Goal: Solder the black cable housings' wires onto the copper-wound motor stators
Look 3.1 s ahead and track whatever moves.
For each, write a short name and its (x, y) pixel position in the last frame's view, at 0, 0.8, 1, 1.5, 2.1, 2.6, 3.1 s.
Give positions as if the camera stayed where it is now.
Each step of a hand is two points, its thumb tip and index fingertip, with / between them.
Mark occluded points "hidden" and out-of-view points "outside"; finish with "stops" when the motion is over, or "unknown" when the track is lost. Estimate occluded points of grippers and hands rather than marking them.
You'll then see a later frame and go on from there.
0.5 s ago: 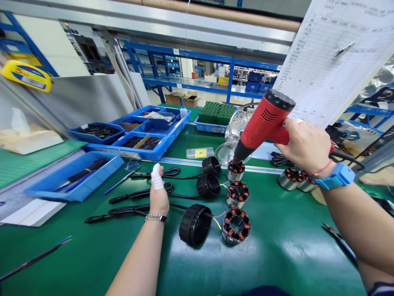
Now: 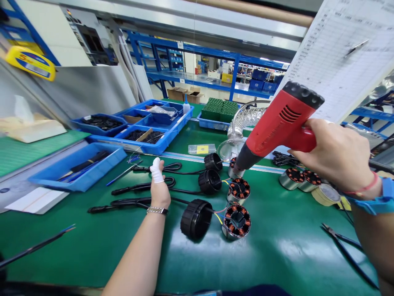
red heat gun: (280, 126) (281, 126) (277, 124) (271, 125) (276, 125) (279, 130) (275, 129)
right hand: (292, 147)/(306, 130) (300, 146)/(311, 133) (296, 146)/(307, 131) (290, 147)/(301, 130) (292, 147)/(307, 130) (297, 153)/(310, 135) (295, 151)/(305, 132)

